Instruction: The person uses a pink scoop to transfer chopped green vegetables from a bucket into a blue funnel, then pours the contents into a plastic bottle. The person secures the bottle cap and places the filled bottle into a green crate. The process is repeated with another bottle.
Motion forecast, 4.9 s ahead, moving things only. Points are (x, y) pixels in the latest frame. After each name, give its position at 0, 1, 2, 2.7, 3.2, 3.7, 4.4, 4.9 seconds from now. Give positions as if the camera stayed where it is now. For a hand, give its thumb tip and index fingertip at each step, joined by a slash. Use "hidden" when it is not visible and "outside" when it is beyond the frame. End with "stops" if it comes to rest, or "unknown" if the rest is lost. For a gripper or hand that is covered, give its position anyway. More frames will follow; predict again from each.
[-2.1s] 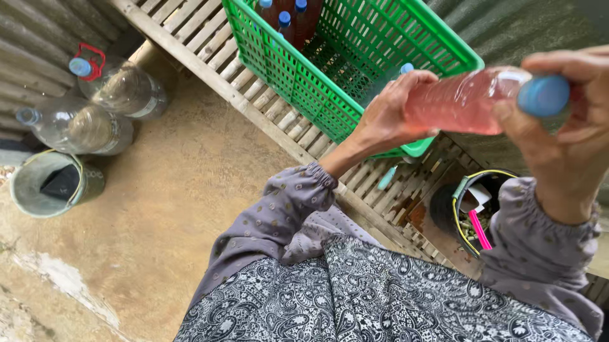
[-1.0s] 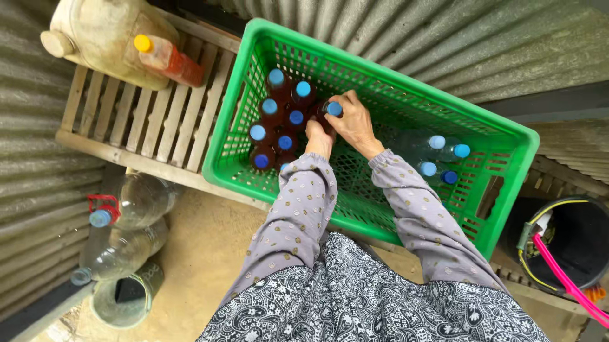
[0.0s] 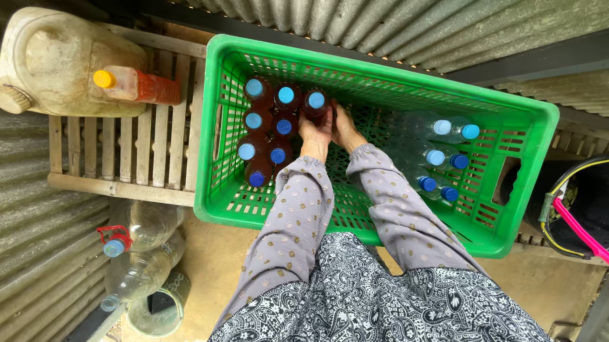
bottle of red liquid with light blue cap: (315, 107) (281, 76) stops
clear plastic bottle with blue neck ring: (414, 176) (414, 176) (384, 197) outside outside outside outside outside
dark blue bottle cap: (428, 184) (428, 184) (384, 177) outside outside outside outside outside
left hand: (294, 98)/(311, 90) (298, 107)/(306, 108) (368, 170)/(361, 140) (524, 254)/(553, 230) (607, 333)/outside outside outside outside
right hand: (332, 92)/(318, 95) (327, 88)/(326, 87) (369, 164)/(365, 152) (608, 302)/outside outside outside outside (582, 211)/(599, 204)

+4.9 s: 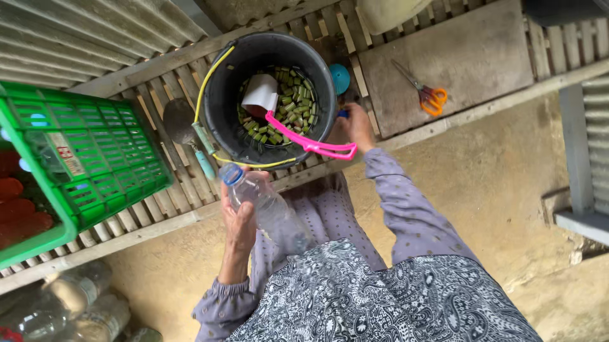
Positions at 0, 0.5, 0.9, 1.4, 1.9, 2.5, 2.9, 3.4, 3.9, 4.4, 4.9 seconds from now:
clear plastic bottle with blue neck ring: (267, 209) (256, 219) (205, 231) (215, 213) (266, 196) (255, 210) (234, 190) (247, 192) hidden hidden hidden
blue plastic funnel: (338, 79) (338, 79) (338, 79) (326, 81) (316, 59) (255, 111) (238, 133) (232, 156) (247, 154) (235, 171) (219, 182)
white scoop with pink handle: (290, 134) (290, 134) (271, 137) (280, 147) (280, 147) (280, 147) (280, 147) (280, 147) (280, 147) (280, 147) (258, 129)
left hand: (251, 205)/(245, 167) (241, 223)/(229, 195) (198, 235)/(166, 221) (195, 215)/(174, 198) (242, 178)/(233, 156) (208, 204)/(216, 171) (240, 192)/(218, 173) (243, 184)/(228, 166) (261, 165)/(247, 156) (248, 171)/(220, 160) (232, 173)/(217, 169)
right hand: (338, 117)/(346, 101) (339, 98)/(336, 93) (270, 149)/(275, 140) (324, 82)/(315, 66) (323, 68)/(322, 62) (265, 128)/(247, 137) (239, 187)/(239, 181) (239, 208)/(220, 210) (247, 209)/(225, 213) (238, 212)/(209, 220) (259, 136)/(268, 123)

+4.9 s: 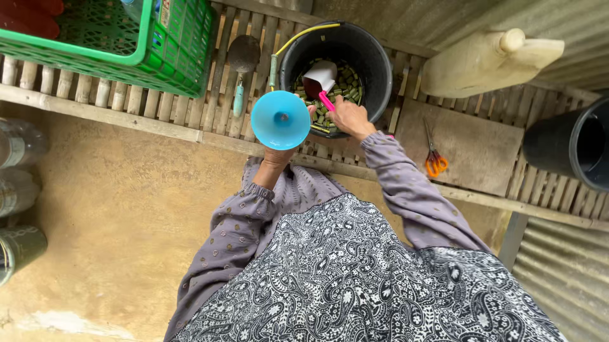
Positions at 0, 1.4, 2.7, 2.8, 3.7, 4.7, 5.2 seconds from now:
blue plastic funnel: (281, 120) (283, 103) (304, 89) (308, 88) (330, 83) stops
white scoop with pink handle: (329, 104) (356, 107) (369, 113) (376, 114) (376, 98) (373, 102) (372, 105)
left hand: (312, 114)/(306, 102) (305, 101)/(302, 89) (317, 98)/(309, 87) (321, 98)/(310, 85) (334, 98)/(324, 85) (335, 96)/(325, 89) (339, 98)/(326, 92)
right hand: (328, 109)/(339, 105) (361, 114)/(364, 109) (378, 129)/(371, 131) (387, 133)/(378, 133) (383, 143)/(384, 131) (377, 149)/(386, 134) (376, 151)/(386, 139)

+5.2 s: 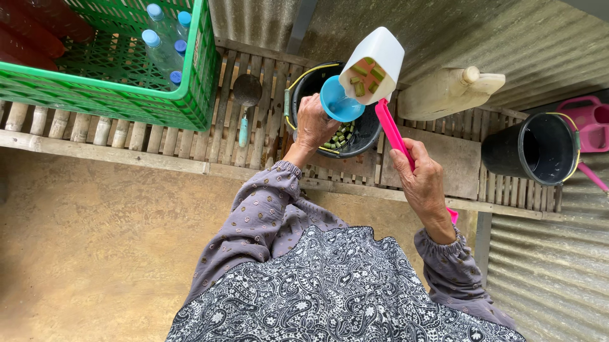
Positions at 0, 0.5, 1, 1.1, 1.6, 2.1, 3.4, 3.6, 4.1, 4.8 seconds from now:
blue plastic funnel: (341, 100) (340, 100) (339, 99) (339, 98) (343, 102) (340, 98) (332, 93) (331, 91) (330, 91) (328, 96)
white scoop with pink handle: (385, 114) (384, 114) (384, 115) (383, 116) (381, 120) (383, 113) (377, 102) (381, 99) (376, 100) (367, 108)
left hand: (348, 114)/(336, 109) (349, 115)/(338, 108) (347, 111)/(334, 106) (347, 111)/(334, 105) (351, 112)/(337, 101) (347, 107)/(335, 98) (341, 100)/(327, 90) (341, 100)/(327, 92) (339, 99)/(327, 97) (341, 101)/(327, 97)
right hand: (393, 153)/(398, 143) (393, 154)/(399, 142) (393, 157)/(399, 145) (393, 159)/(398, 146) (390, 160)/(396, 149) (393, 152)/(399, 142) (394, 141)/(399, 127) (397, 140)/(400, 126) (395, 141)/(399, 126) (387, 146)/(392, 132)

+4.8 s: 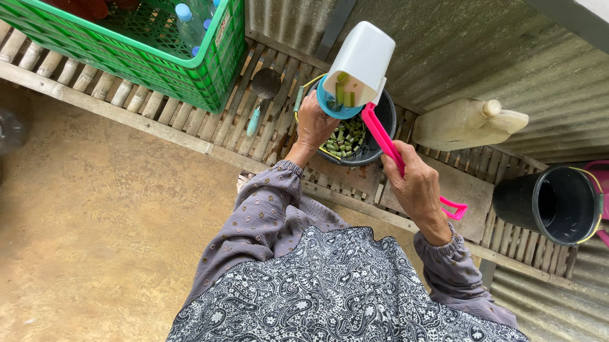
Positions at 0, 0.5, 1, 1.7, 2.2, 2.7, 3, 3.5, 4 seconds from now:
blue plastic funnel: (337, 100) (337, 99) (338, 98) (339, 98) (335, 102) (338, 104) (333, 100) (326, 109) (331, 107)
white scoop with pink handle: (371, 116) (374, 116) (376, 114) (372, 118) (372, 125) (368, 125) (398, 113) (355, 143) (356, 140)
left hand: (349, 107)/(336, 101) (347, 107)/(333, 104) (346, 107)/(334, 104) (346, 105)/(336, 101) (348, 106)/(336, 102) (347, 108)/(336, 102) (342, 109)/(330, 103) (339, 119)/(326, 109) (342, 117)/(329, 110)
right hand: (385, 157)/(392, 144) (387, 157)/(395, 143) (388, 157)/(395, 143) (385, 158)/(392, 142) (388, 159)/(394, 138) (384, 159)/(391, 140) (403, 149)/(408, 135) (357, 144)/(360, 147) (359, 144)/(360, 147)

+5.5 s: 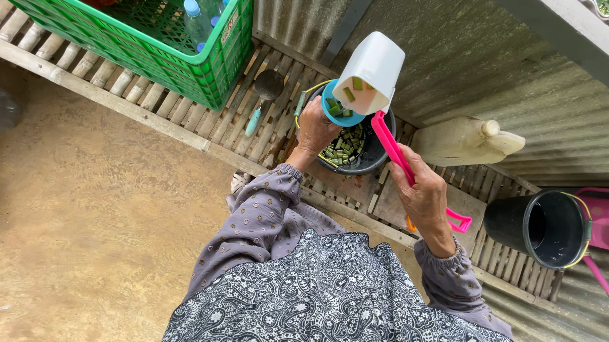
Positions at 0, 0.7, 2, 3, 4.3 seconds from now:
white scoop with pink handle: (380, 124) (383, 123) (372, 125) (379, 124) (372, 139)

